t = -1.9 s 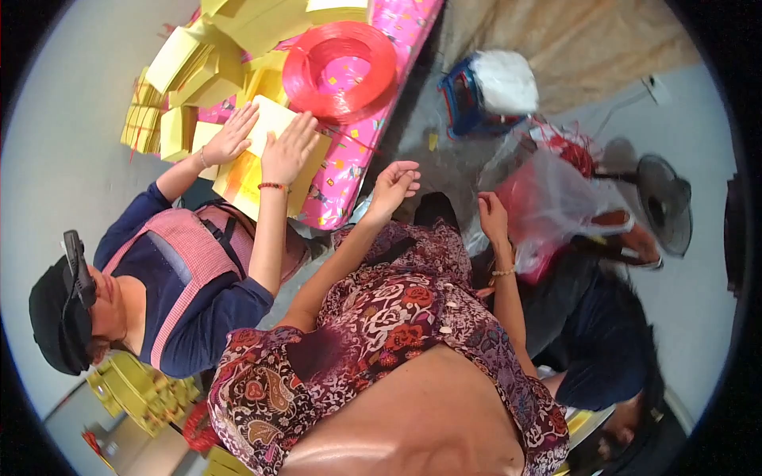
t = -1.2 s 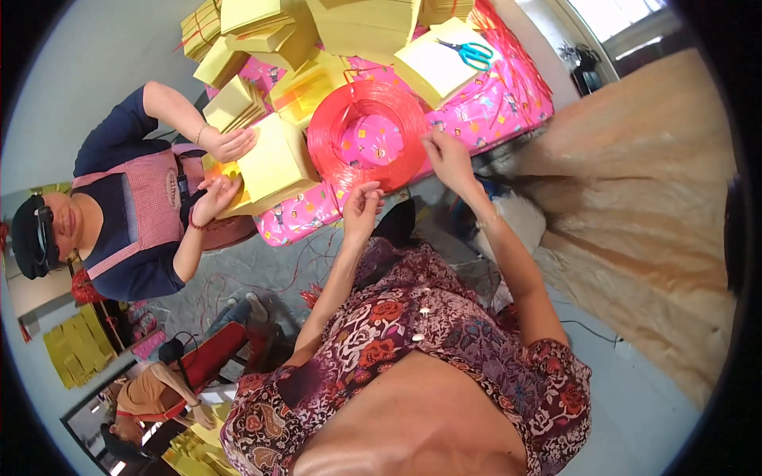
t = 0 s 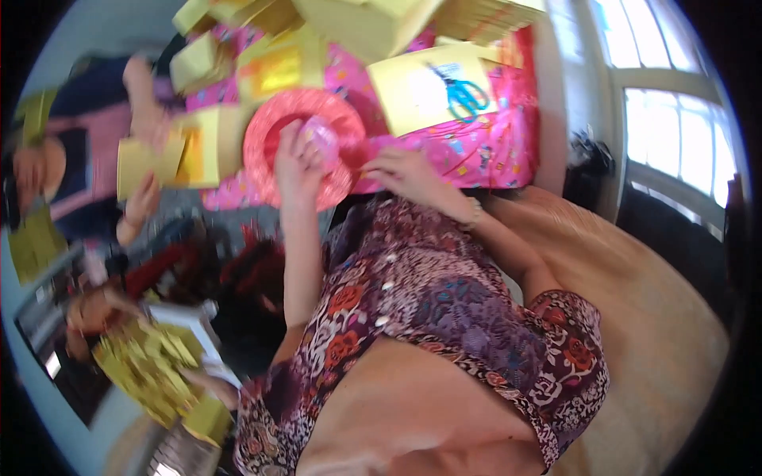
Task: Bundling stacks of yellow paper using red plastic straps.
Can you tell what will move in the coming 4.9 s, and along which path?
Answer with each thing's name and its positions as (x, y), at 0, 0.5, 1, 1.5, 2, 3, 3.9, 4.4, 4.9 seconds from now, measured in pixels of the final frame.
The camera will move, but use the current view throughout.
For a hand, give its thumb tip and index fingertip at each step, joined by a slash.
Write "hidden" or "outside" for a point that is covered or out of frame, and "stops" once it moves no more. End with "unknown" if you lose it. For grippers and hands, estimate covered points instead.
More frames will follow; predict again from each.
red plastic strap: (345, 164) (426, 152) (349, 166) (390, 186) (476, 115) (494, 97) (605, 30) (596, 5) (654, 77)
left hand: (290, 126)/(298, 124) (395, 163)/(400, 161) (327, 168)/(350, 170) (376, 167)/(393, 165) (458, 126)/(465, 120) (473, 115)/(473, 102) (506, 54)/(501, 55) (526, 30)/(520, 34) (520, 31)/(512, 30)
right hand: (373, 179)/(371, 169) (479, 149)/(475, 141) (448, 144)/(447, 137) (460, 149)/(459, 142) (503, 102)/(495, 93) (524, 75)/(512, 64) unknown

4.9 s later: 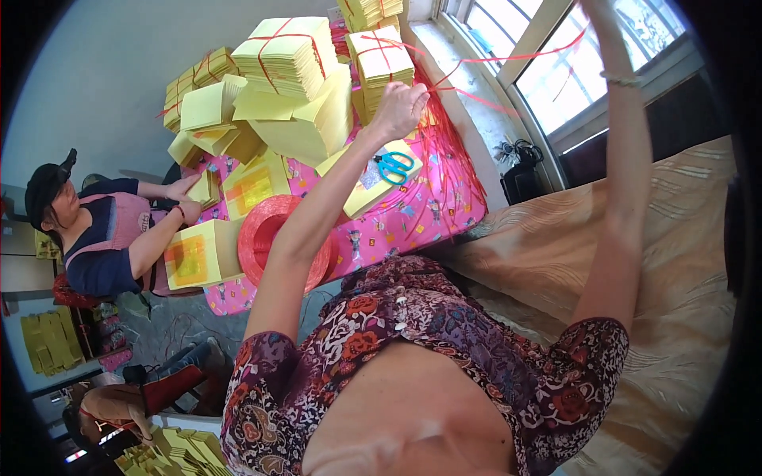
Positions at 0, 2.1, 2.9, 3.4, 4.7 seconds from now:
red plastic strap: (500, 58) (380, 62) (356, 90) (377, 113) (320, 150)
left hand: (411, 97)/(407, 100) (332, 98)/(336, 114) (350, 102)/(353, 120) (307, 156)/(312, 171) (298, 146)/(306, 152)
right hand: outside outside (364, 54)/(366, 65) (451, 53)/(453, 61) (342, 160)/(346, 172)

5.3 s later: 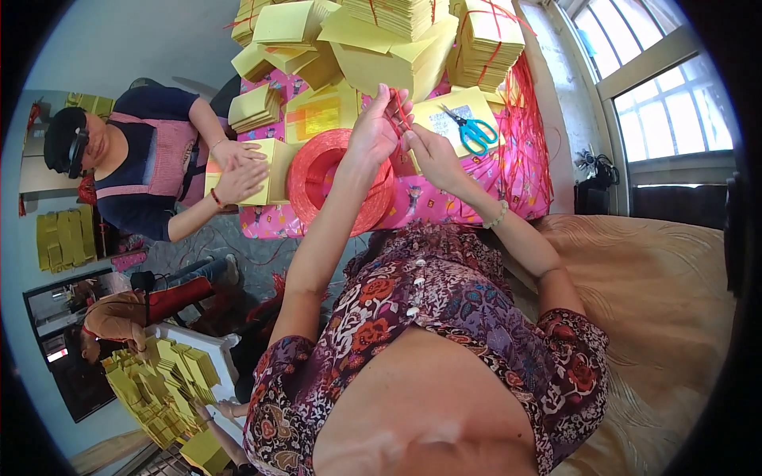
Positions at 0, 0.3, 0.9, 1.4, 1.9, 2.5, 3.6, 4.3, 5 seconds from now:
red plastic strap: (401, 115) (402, 120) (406, 117) (413, 140) (420, 151) (390, 149) (254, 214) (386, 169) (379, 149)
left hand: (379, 85)/(392, 93) (390, 87)/(397, 91) (385, 80)/(393, 83) (320, 68)/(332, 70) (312, 90)/(320, 92) (269, 111)/(278, 109) (137, 233)/(139, 237) (375, 134)/(383, 140) (359, 115)/(375, 120)
right hand: (410, 134)/(410, 144) (409, 137)/(409, 140) (420, 125)/(408, 133) (505, 49)/(501, 45) outside (467, 90)/(477, 83) unknown

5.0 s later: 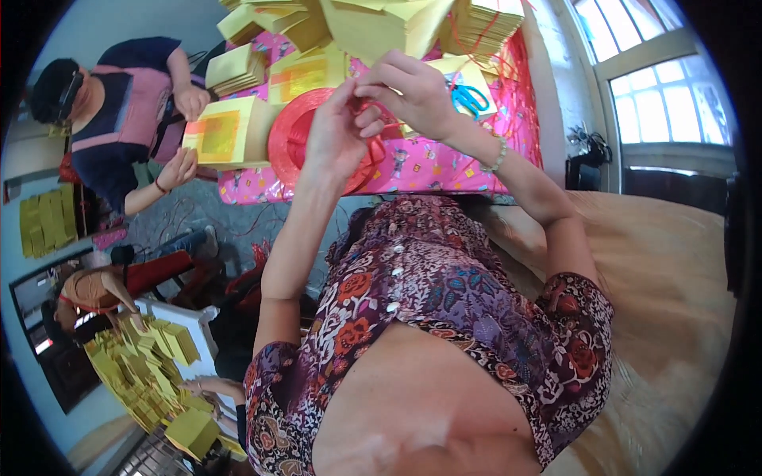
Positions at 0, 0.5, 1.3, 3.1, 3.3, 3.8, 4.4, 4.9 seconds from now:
red plastic strap: (367, 117) (380, 131) (424, 83) (347, 105) (342, 91) (328, 92) (326, 88) (342, 63)
left hand: (346, 79)/(363, 85) (357, 65)/(366, 77) (280, 157)/(281, 174) (340, 108)/(339, 124) (303, 112)/(306, 128) (327, 87)/(317, 100) (315, 69)/(323, 64) (313, 65)/(340, 58)
right hand: (368, 90)/(369, 85) (373, 71)/(373, 66) (622, 37)/(624, 45) (352, 110)/(355, 108) (387, 80)/(391, 81) (326, 99)/(320, 78) (336, 84)/(334, 91) (344, 76)/(338, 90)

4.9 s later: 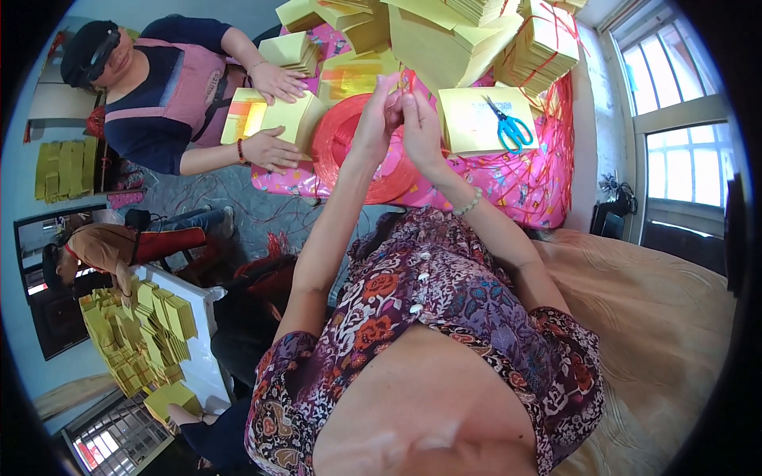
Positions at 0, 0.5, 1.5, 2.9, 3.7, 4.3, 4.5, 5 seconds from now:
red plastic strap: (406, 83) (497, 83) (417, 124) (403, 108) (398, 92) (403, 89) (400, 80) (445, 81)
left hand: (380, 79)/(405, 78) (421, 125)/(418, 150) (426, 119)/(420, 135) (366, 121)/(366, 140) (382, 90)/(394, 95) (399, 93)/(410, 82) (401, 89)/(411, 78) (421, 78)/(440, 82)
right hand: (407, 96)/(399, 108) (629, 18)/(620, 22) (415, 113)/(416, 117) (441, 99)/(448, 105) (412, 102)/(413, 111) (408, 100)/(405, 99) (405, 99)/(406, 92) (457, 41)/(444, 55)

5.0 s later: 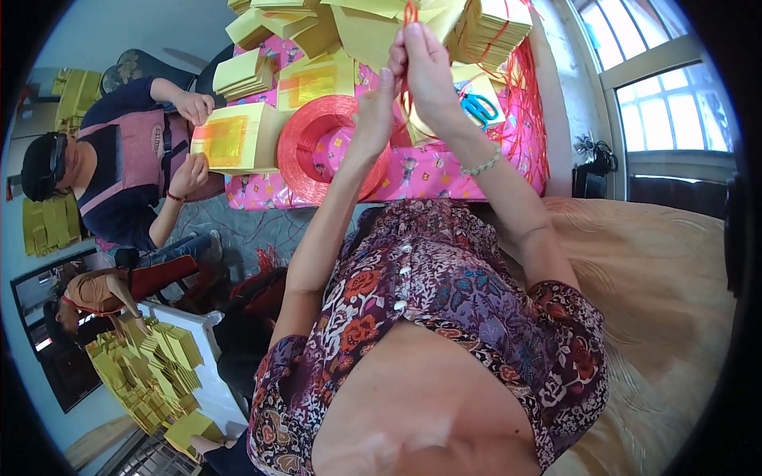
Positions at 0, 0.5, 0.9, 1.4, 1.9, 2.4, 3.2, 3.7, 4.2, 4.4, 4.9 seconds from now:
red plastic strap: (406, 71) (485, 66) (483, 123) (398, 120) (447, 96) (374, 118) (360, 109) (352, 92) (364, 94) (364, 93) (459, 75)
left hand: (381, 72)/(403, 73) (422, 131)/(418, 154) (356, 157)/(351, 176) (398, 115)/(393, 133) (344, 135)/(341, 154) (377, 117)/(373, 135) (358, 107)/(359, 119) (338, 79)/(343, 81) (355, 79)/(359, 84) (359, 78)/(368, 83) (436, 98)/(442, 125)
right hand: (412, 28)/(401, 45) outside (609, 64)/(610, 69) (392, 111)/(397, 120) (562, 58)/(567, 67) (371, 105)/(375, 106) (364, 117)/(367, 109) (361, 98)/(360, 105) (353, 110)/(352, 105) (364, 106)/(364, 102) (517, 11)/(503, 18)

